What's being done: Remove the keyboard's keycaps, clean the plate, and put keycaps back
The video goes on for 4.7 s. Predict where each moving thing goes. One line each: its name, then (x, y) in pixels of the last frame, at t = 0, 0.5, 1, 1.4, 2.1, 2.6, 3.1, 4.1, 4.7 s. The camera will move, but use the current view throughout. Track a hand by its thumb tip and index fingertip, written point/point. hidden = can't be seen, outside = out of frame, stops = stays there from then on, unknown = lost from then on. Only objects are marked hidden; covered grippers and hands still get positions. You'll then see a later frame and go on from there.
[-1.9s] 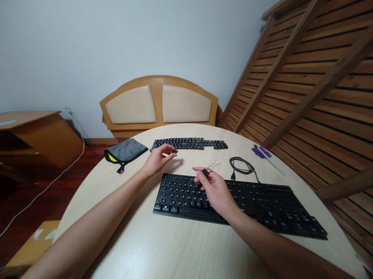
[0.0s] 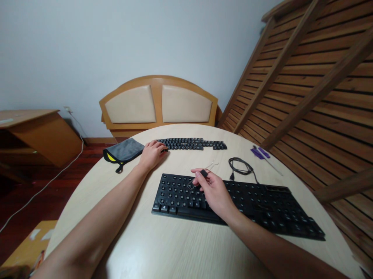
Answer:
wire keycap puller: (203, 173) (204, 173) (202, 174) (197, 182) (194, 194) (202, 177) (211, 168) stops
black keycap: hidden hidden hidden hidden hidden (191, 195) (195, 177) (196, 177) (184, 148)
left hand: (165, 152)/(167, 150) (165, 151)/(167, 149) (170, 150)/(169, 146) (187, 189)/(188, 185) (181, 205)/(188, 192) (191, 203)/(187, 190) (195, 183)/(195, 179) (198, 181)/(200, 178) (185, 152)/(185, 148)
right hand: (196, 171)/(191, 172) (195, 171)/(190, 172) (195, 171)/(191, 180) (191, 184)/(193, 198) (185, 197)/(187, 205) (192, 178)/(190, 187) (201, 165)/(194, 171) stops

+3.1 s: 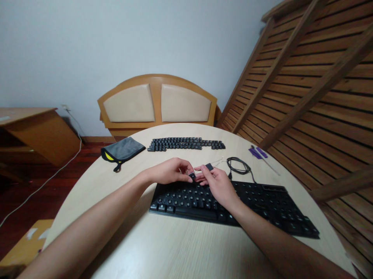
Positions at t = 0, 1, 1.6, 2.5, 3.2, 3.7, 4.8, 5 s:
wire keycap puller: (209, 167) (209, 167) (209, 167) (208, 167) (206, 168) (199, 182) (198, 188) (198, 188)
black keycap: (192, 176) (194, 176) (182, 147) (168, 150) stops
left hand: (193, 182)/(193, 178) (196, 180)/(198, 177) (183, 151)/(184, 147) (168, 151)/(170, 149) (167, 151)/(169, 148) (192, 175)/(195, 173) (186, 195)/(192, 189) (186, 196)/(192, 189)
right hand: (199, 165)/(193, 171) (200, 164)/(194, 169) (199, 164)/(194, 169) (199, 164)/(193, 171) (196, 166)/(192, 173) (191, 188)/(193, 200) (190, 193)/(195, 203) (190, 192)/(195, 203)

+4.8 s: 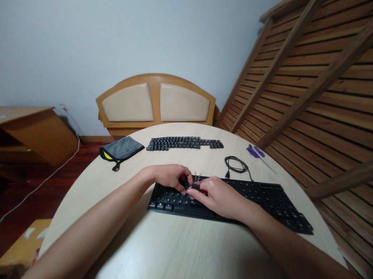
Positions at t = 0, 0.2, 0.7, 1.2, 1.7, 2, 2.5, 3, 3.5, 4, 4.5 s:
wire keycap puller: (196, 187) (196, 186) (197, 188) (197, 185) (203, 171) (205, 168) (209, 164) (211, 163) (213, 162) (211, 162) (209, 164)
black keycap: hidden hidden hidden hidden (193, 190) (192, 182) (196, 175) (197, 175) (198, 173) (187, 147) (170, 149)
left hand: (184, 193)/(191, 188) (185, 195)/(191, 188) (185, 195)/(191, 188) (184, 195)/(190, 190) (193, 198)/(188, 190) (195, 188)/(189, 186) (197, 180)/(198, 172) (197, 179)/(201, 176) (199, 176)/(203, 173) (188, 150)/(189, 147) (172, 150)/(173, 148)
right hand: (188, 191)/(193, 201) (188, 191)/(193, 201) (189, 192)/(194, 202) (189, 190)/(194, 201) (192, 172)/(190, 182) (194, 168)/(191, 175) (198, 162)/(196, 170) (201, 161)/(194, 168) (203, 161)/(197, 165) (202, 159)/(197, 166) (199, 162)/(195, 168)

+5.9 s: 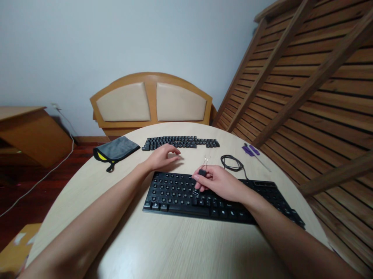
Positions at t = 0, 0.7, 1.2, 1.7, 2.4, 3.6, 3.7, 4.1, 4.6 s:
wire keycap puller: (202, 173) (197, 181) (191, 190) (194, 182) (201, 169) (212, 159) stops
black keyboard: (226, 199) (226, 199) (220, 196) stops
black keycap: hidden hidden hidden hidden (189, 186) (196, 166) stops
left hand: (179, 158)/(180, 155) (188, 191)/(194, 180) (181, 189)/(190, 176) (183, 189)/(189, 176) (184, 191)/(189, 176) (197, 172)/(195, 167) (197, 172)/(196, 166) (195, 169)/(197, 164) (197, 170)/(201, 166)
right hand: (191, 177)/(193, 181) (190, 187)/(189, 194) (182, 194)/(183, 199) (187, 184)/(184, 191) (191, 172)/(190, 178) (202, 157)/(197, 160) (203, 156)/(197, 159) (203, 155)/(196, 160) (202, 156)/(196, 162)

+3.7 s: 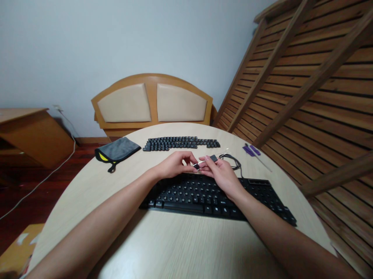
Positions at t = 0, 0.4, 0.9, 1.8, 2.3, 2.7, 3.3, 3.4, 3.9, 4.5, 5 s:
wire keycap puller: (213, 159) (213, 159) (212, 158) (213, 159) (209, 162) (208, 163) (208, 163) (208, 163) (207, 164) (194, 169) (180, 179)
black keyboard: (220, 197) (220, 197) (220, 197) (220, 197) (220, 197) (220, 197) (220, 197) (220, 197) (220, 197) (219, 197) (206, 196)
black keycap: (196, 167) (197, 165) (197, 167) (197, 161) (172, 148) (173, 150) (171, 150) stops
left hand: (198, 172)/(196, 167) (196, 169)/(198, 164) (198, 171)/(202, 166) (200, 165)/(198, 161) (172, 150)/(173, 148) (174, 153)/(174, 151) (171, 151)/(173, 149) (170, 151)/(172, 149) (171, 149)/(172, 145) (196, 164)/(194, 170) (182, 182)/(181, 181)
right hand: (204, 157)/(198, 159) (203, 155)/(197, 160) (203, 156)/(197, 163) (203, 158)/(198, 162) (200, 162)/(195, 166) (198, 161)/(195, 167) (199, 162)/(195, 167) (199, 162)/(195, 167) (197, 163)/(193, 169) (190, 197)/(189, 178) (183, 220)/(178, 181)

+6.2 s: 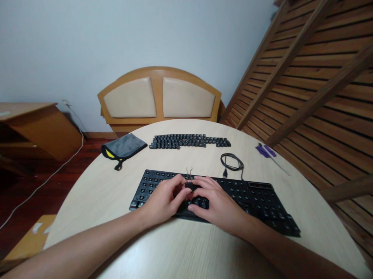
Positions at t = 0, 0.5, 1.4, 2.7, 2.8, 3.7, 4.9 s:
wire keycap puller: (189, 185) (185, 184) (176, 184) (179, 193) (180, 193) (182, 189) (180, 187)
black keycap: hidden hidden (188, 198) (193, 195) (194, 194) (200, 169) (183, 147)
left hand: (190, 188)/(185, 193) (186, 189)/(182, 191) (183, 187)/(175, 192) (187, 197)/(185, 200) (187, 196)/(186, 199) (186, 190)/(186, 192) (185, 189)/(184, 192)
right hand: (189, 208)/(189, 202) (189, 205)/(189, 200) (189, 203)/(188, 204) (191, 200)/(191, 193) (191, 200)/(191, 190) (201, 169)/(197, 166) (183, 147)/(182, 147)

